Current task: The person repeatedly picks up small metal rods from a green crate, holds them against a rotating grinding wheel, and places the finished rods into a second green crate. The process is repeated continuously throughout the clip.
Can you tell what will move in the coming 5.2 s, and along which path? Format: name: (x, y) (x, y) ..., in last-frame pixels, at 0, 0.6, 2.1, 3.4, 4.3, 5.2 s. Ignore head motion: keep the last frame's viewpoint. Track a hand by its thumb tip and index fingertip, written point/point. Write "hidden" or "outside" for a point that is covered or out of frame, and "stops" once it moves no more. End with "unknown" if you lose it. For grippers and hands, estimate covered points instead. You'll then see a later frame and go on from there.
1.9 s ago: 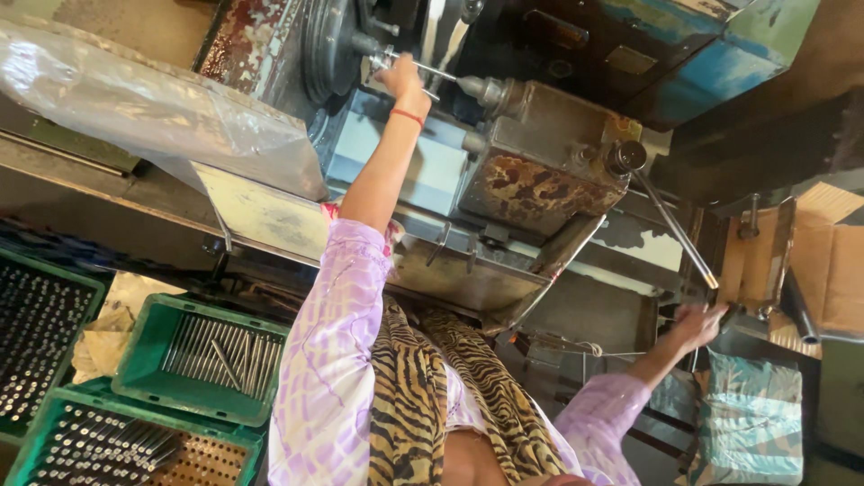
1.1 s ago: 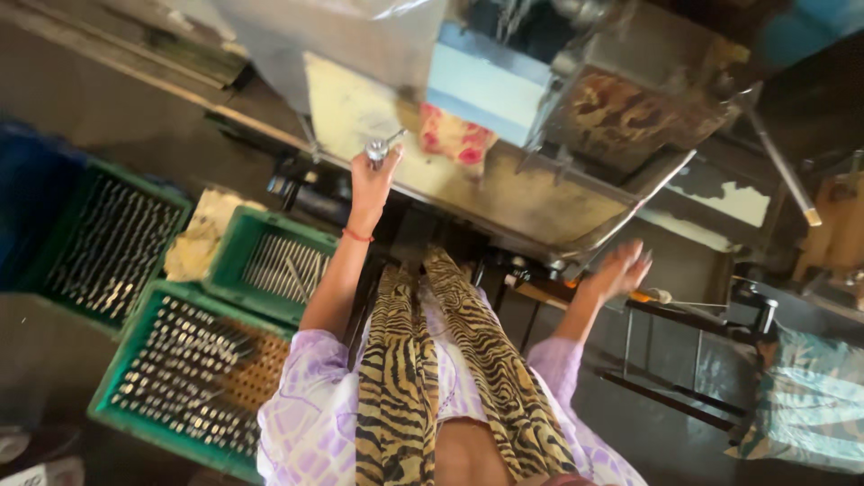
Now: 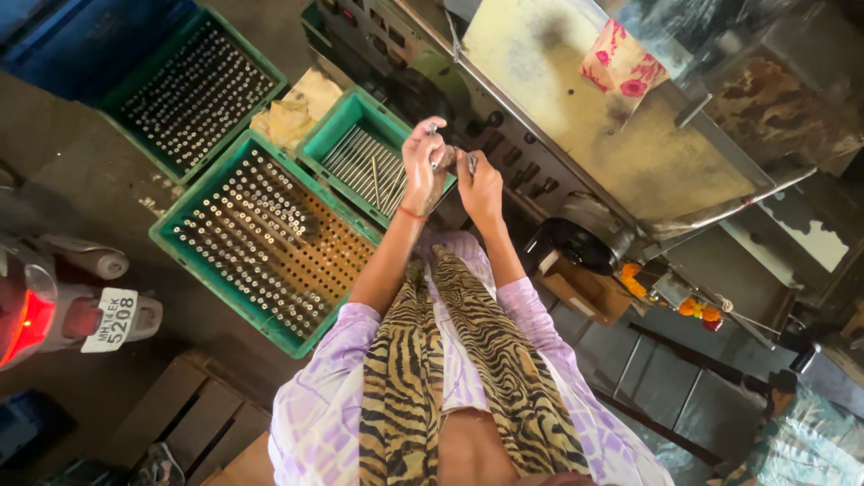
steel ring clamp with T-handle screw: (445, 161) (457, 171) (415, 145) (475, 128) (496, 195) (469, 177)
small steel rod: (435, 157) (429, 171) (409, 148) (421, 190) (418, 195) hidden
small steel rod: hidden hidden hidden hidden (309, 278) (456, 186)
left hand: (435, 132)/(438, 120) (431, 137)/(432, 130) (435, 135)/(426, 149) (438, 173)/(432, 161) (323, 272)/(324, 274) (478, 187)/(473, 166)
right hand: (461, 153)/(466, 163) (491, 162)/(490, 173) (520, 151)/(515, 156) (497, 143)/(498, 136) (508, 203)/(511, 197) (502, 188)/(493, 183)

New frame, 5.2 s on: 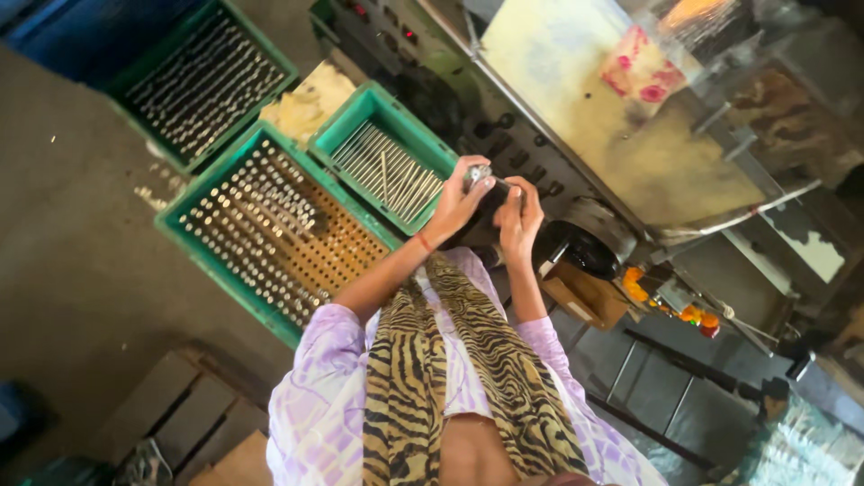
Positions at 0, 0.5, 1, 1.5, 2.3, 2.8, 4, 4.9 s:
steel ring clamp with T-handle screw: (483, 177) (493, 173) (526, 189) (555, 191) (657, 124) outside outside outside
small steel rod: (471, 185) (465, 199) (507, 198) (520, 213) (609, 146) (695, 21) outside outside
left hand: (493, 187)/(488, 166) (509, 179)/(502, 177) (547, 196)/(536, 189) (568, 194)/(561, 191) (673, 130)/(666, 129) outside outside outside
right hand: (516, 189)/(507, 183) (524, 190)/(517, 197) (547, 209)/(552, 201) (564, 232)/(581, 245) (698, 181)/(700, 191) outside outside outside

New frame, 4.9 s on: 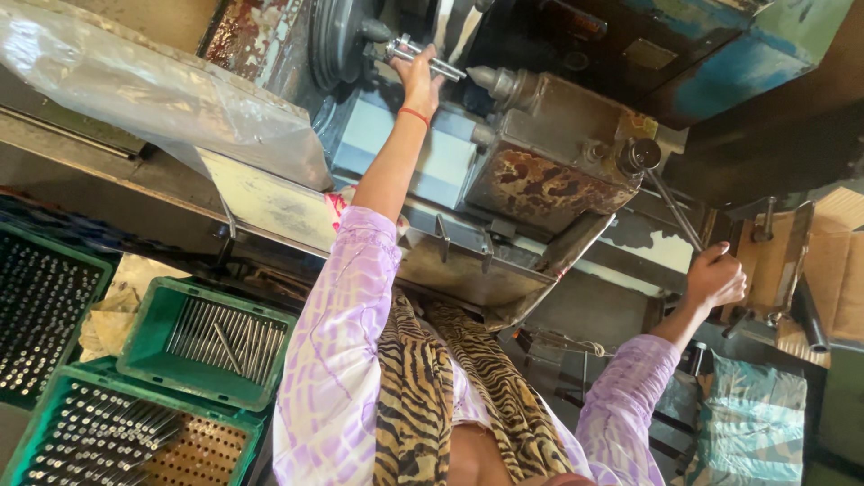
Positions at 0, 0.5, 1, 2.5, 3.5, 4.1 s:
steel ring clamp with T-handle screw: (391, 51) (386, 51) (387, 51) (269, 267) (210, 335) (208, 334)
small steel rod: (424, 65) (420, 62) (422, 62) (268, 271) (202, 343) (200, 341)
left hand: (438, 30)/(400, 22) (431, 27)/(393, 18) (430, 24)/(392, 17) (290, 260)/(275, 270) (219, 319)/(223, 340) (211, 314)/(222, 333)
right hand: (729, 234)/(719, 254) (714, 239)/(704, 263) (710, 263)/(725, 267) (435, 297)/(429, 287) (253, 315)/(253, 324) (236, 321)/(239, 314)

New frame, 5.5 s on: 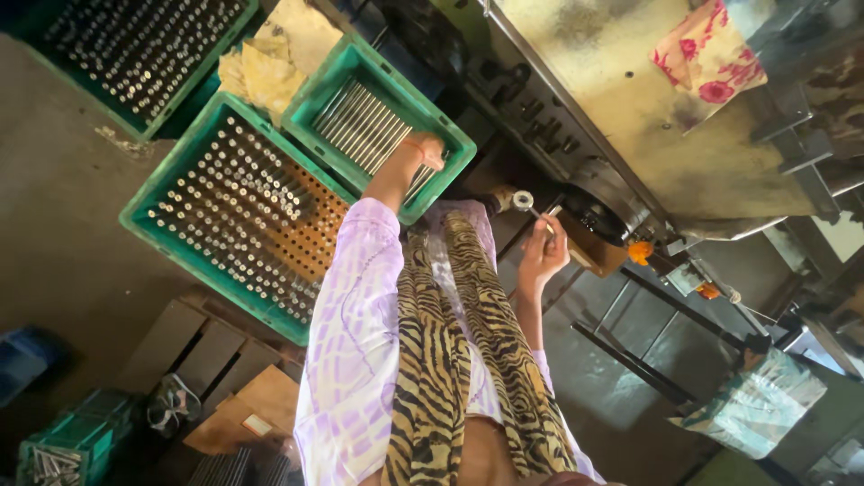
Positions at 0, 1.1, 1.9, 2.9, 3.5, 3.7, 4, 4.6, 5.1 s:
steel ring clamp with T-handle screw: (527, 204) (536, 203) (536, 206) (518, 191) (486, 190) (492, 193) (483, 177) (520, 176) (555, 155)
small steel rod: hidden hidden hidden hidden (291, 189) (270, 188) (336, 164) (498, 180) (505, 177)
left hand: (443, 168)/(442, 143) (386, 122)/(391, 94) (353, 97)/(356, 97) (305, 196)/(286, 191) (314, 192)/(313, 194) (293, 195)/(291, 191) (321, 150)/(327, 148) (525, 194)/(526, 168) (576, 174)/(567, 169)
right hand: (542, 224)/(545, 218) (547, 220)/(550, 215) (547, 222)/(550, 217) (530, 205)/(532, 199) (500, 203)/(503, 195) (504, 205)/(508, 197) (501, 191)/(503, 180) (552, 188)/(540, 185) (585, 184)/(578, 183)

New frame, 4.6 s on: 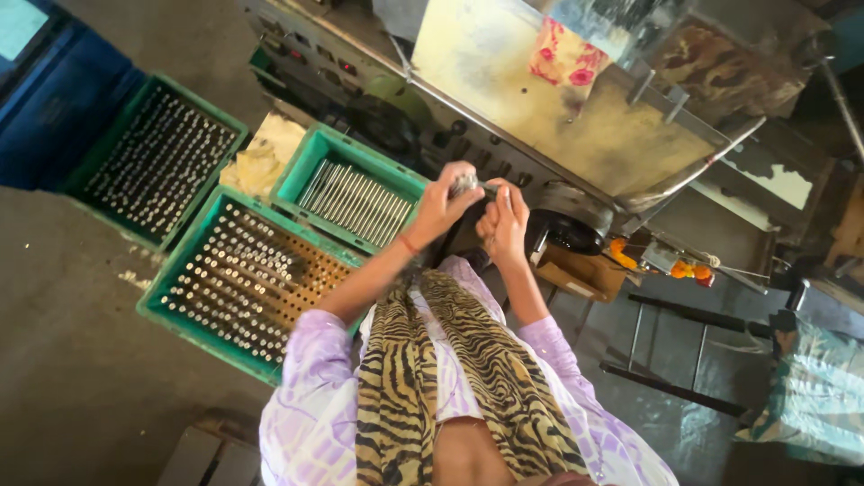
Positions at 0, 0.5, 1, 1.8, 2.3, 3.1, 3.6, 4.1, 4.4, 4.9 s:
steel ring clamp with T-handle screw: hidden hidden hidden hidden outside outside outside outside (556, 19) (410, 121)
steel ring clamp with T-handle screw: (471, 185) (493, 159) (562, 138) outside outside outside outside hidden hidden hidden
small steel rod: hidden hidden hidden hidden outside outside outside outside (560, 20) (410, 125)
small steel rod: (456, 196) (461, 190) (545, 146) outside outside outside outside outside stops
left hand: (478, 195)/(472, 173) (512, 165)/(505, 165) (588, 143)/(578, 137) outside outside outside outside outside (578, 30)/(568, 43) (430, 111)/(415, 127)
right hand: (502, 190)/(493, 191) (528, 178)/(524, 182) (587, 158)/(588, 157) outside outside/(846, 189) outside/(859, 184) (862, 176)/(846, 195) (703, 266)/(687, 268) (644, 267)/(631, 266) (489, 147)/(479, 158)

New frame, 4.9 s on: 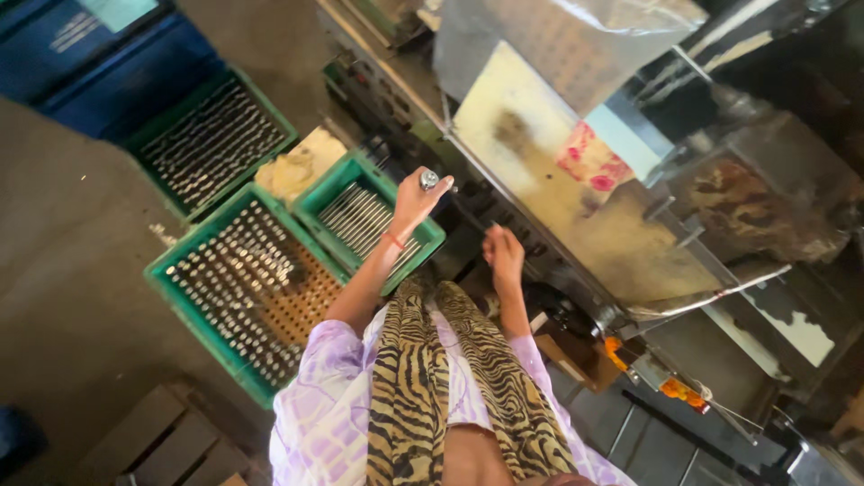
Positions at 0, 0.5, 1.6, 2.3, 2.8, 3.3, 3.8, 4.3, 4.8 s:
steel ring clamp with T-handle screw: (431, 180) (398, 210) (490, 219) (481, 256) (452, 250) (423, 236) (434, 249) stops
small steel rod: (427, 185) (384, 219) (327, 203) stops
small steel rod: hidden hidden hidden (271, 285) (277, 245) (407, 266) (415, 261) (420, 260) (423, 261)
left hand: (451, 175)/(434, 186) (413, 197)/(393, 211) (354, 207)/(353, 199) (281, 275)/(282, 278) (238, 227)/(263, 224) (431, 245)/(430, 229) (439, 265)/(430, 251) (449, 258)/(442, 252) (450, 261)/(443, 258)
right hand: (500, 222)/(489, 228) (429, 195)/(421, 208) (507, 233)/(509, 229) (494, 268)/(495, 263) (465, 260)/(468, 253) (447, 252)/(448, 243) (473, 246)/(458, 264) (458, 268)/(465, 262) (457, 278)/(461, 283)

